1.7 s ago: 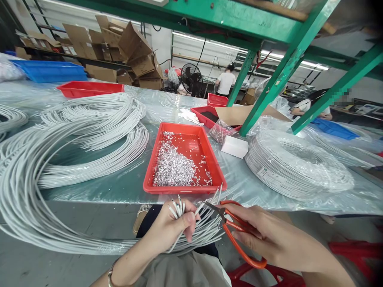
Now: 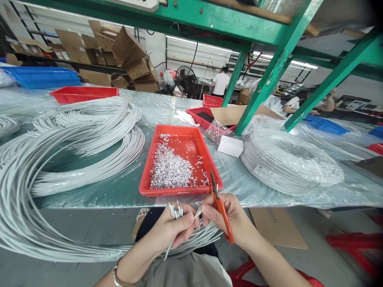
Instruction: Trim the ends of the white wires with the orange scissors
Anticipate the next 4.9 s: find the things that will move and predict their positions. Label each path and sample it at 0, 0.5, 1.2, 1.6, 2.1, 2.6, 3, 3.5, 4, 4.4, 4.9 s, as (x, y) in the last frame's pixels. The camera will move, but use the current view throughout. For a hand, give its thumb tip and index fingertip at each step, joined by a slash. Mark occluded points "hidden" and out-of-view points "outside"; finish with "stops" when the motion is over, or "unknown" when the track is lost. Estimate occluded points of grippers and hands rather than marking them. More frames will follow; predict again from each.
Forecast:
orange-handled scissors: (219, 206) (212, 200) (207, 199) (213, 199) (215, 200) (208, 162) (217, 182) (214, 229) (214, 235) (215, 235) (221, 231)
bundle of white wires: (45, 236) (40, 240) (39, 239) (42, 236) (46, 233) (45, 233) (43, 240) (38, 246) (35, 244) stops
left hand: (198, 212)/(196, 228) (200, 218)/(199, 235) (194, 213)/(193, 228) (189, 203)/(189, 218) (194, 202)/(193, 217) (201, 215)/(203, 218) (191, 206)/(187, 209) (190, 211)/(194, 207) (196, 217)/(191, 220) (194, 218)/(185, 217) (189, 215)/(187, 226)
right hand: (199, 215)/(206, 225) (199, 209)/(208, 219) (195, 212)/(209, 220) (194, 203)/(196, 211) (192, 212)/(196, 219) (201, 166)/(208, 175) (212, 196)/(208, 178) (222, 245)/(209, 227) (219, 250)/(202, 222) (219, 242)/(204, 222) (215, 237)/(206, 235)

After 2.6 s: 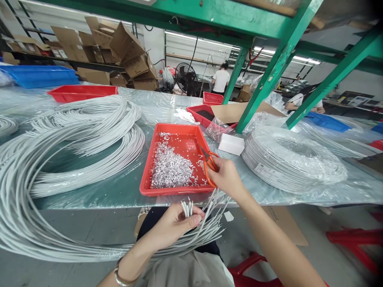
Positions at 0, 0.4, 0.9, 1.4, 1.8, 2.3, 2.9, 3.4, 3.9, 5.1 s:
orange-handled scissors: (209, 162) (219, 183) (216, 230) (216, 236) (217, 236) (223, 231) (213, 212) (212, 209) (216, 212) (225, 239)
bundle of white wires: (44, 236) (42, 244) (37, 250) (34, 248) (35, 245) (35, 246) (38, 240) (40, 240) (38, 241) (35, 246)
left hand: (203, 216)/(205, 219) (192, 207)/(189, 209) (192, 212)/(195, 208) (198, 218)/(193, 221) (196, 219)/(187, 217) (191, 216)/(188, 227) (200, 225)/(195, 228) (199, 222)/(191, 222) (200, 230)/(196, 232) (199, 218)/(195, 218)
right hand: (203, 166)/(210, 174) (214, 196)/(210, 178) (224, 246)/(211, 227) (222, 251)/(204, 222) (221, 243)/(205, 222) (217, 238)/(209, 235) (198, 215)/(204, 225) (198, 209)/(200, 221) (196, 221)/(196, 221) (227, 254)/(214, 211)

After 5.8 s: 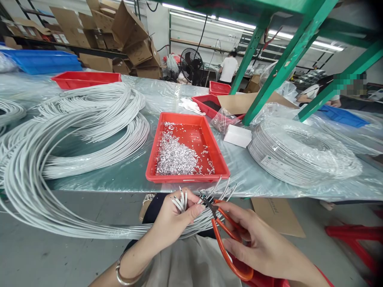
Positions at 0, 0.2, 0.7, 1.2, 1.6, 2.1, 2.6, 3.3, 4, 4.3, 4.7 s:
orange-handled scissors: (224, 230) (224, 229) (222, 226) (224, 197) (228, 197) (231, 207) (230, 210) (231, 210) (225, 202) (226, 202) (226, 205)
bundle of white wires: (51, 217) (52, 216) (53, 216) (55, 215) (58, 212) (55, 214) (58, 211) (61, 209) (57, 211) (55, 213) (54, 213)
left hand: (207, 205)/(197, 207) (207, 205)/(197, 208) (204, 202)/(195, 203) (211, 211)/(203, 217) (209, 210)/(203, 214) (208, 214)/(205, 229) (205, 216)/(204, 228) (209, 208)/(202, 217) (203, 201)/(200, 209) (206, 200)/(200, 206) (206, 204)/(199, 206)
right hand: (225, 238)/(214, 209) (225, 238)/(213, 208) (224, 230)/(212, 211) (208, 206)/(218, 212) (215, 200)/(212, 209) (207, 220)/(212, 217) (202, 222)/(207, 218) (205, 212)/(213, 215) (201, 202)/(205, 198) (201, 202)/(206, 198) (206, 203)/(205, 203)

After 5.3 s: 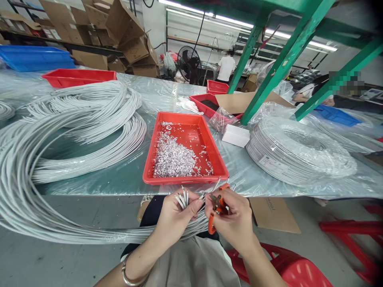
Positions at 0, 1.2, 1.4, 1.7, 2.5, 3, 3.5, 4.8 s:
orange-handled scissors: (217, 207) (222, 214) (225, 223) (226, 226) (224, 224) (238, 220) (215, 196) (224, 199)
bundle of white wires: (45, 221) (40, 229) (37, 234) (35, 235) (42, 227) (44, 227) (46, 222) (45, 223)
left hand: (204, 199)/(199, 206) (193, 200)/(194, 200) (195, 205)/(196, 205) (198, 208)/(199, 209) (204, 208)/(194, 213) (196, 207)/(195, 223) (203, 211)/(198, 225) (206, 211)/(201, 223)
right hand: (212, 205)/(209, 207) (222, 225)/(212, 192) (227, 241)/(213, 203) (230, 233)/(212, 205) (231, 232)/(213, 215) (224, 229)/(213, 213) (202, 198)/(203, 215) (203, 203)/(211, 216)

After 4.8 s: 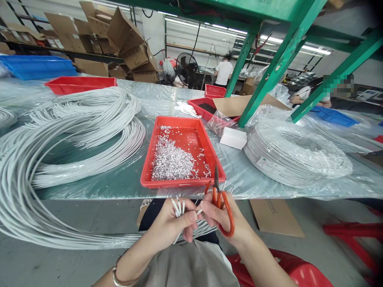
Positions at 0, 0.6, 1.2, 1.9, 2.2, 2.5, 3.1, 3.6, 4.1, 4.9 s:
orange-handled scissors: (220, 201) (219, 201) (220, 204) (212, 194) (221, 199) (224, 206) (221, 185) (231, 192) (230, 209) (239, 216)
bundle of white wires: (44, 226) (44, 223) (45, 222) (49, 220) (49, 220) (49, 220) (47, 221) (41, 232) (50, 235) (46, 230)
left hand: (202, 212)/(197, 225) (196, 205)/(195, 220) (198, 206)/(194, 221) (197, 207)/(196, 216) (191, 202)/(194, 210) (193, 204)/(195, 209) (204, 208)/(206, 217) (192, 213)/(190, 210) (185, 210)/(186, 214) (196, 220)/(193, 219)
right hand: (198, 205)/(207, 217) (194, 209)/(195, 211) (195, 217)/(198, 215) (201, 199)/(201, 211) (196, 214)/(198, 206) (198, 209)/(199, 214) (204, 178)/(200, 182) (235, 203)/(213, 187) (229, 205)/(230, 224) (228, 208)/(222, 212)

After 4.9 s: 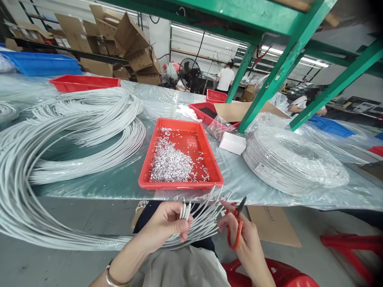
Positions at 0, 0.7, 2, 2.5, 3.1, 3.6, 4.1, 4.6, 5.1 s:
orange-handled scissors: (236, 222) (223, 247) hidden hidden (213, 207) (217, 214) stops
bundle of white wires: (42, 226) (40, 229) (21, 235) (17, 240) (11, 246) (33, 230) (38, 227) stops
left hand: (192, 223)/(190, 223) (196, 222)/(203, 219) (199, 232)/(198, 241) unknown
right hand: (225, 213)/(219, 216) (224, 272)/(216, 226) unknown

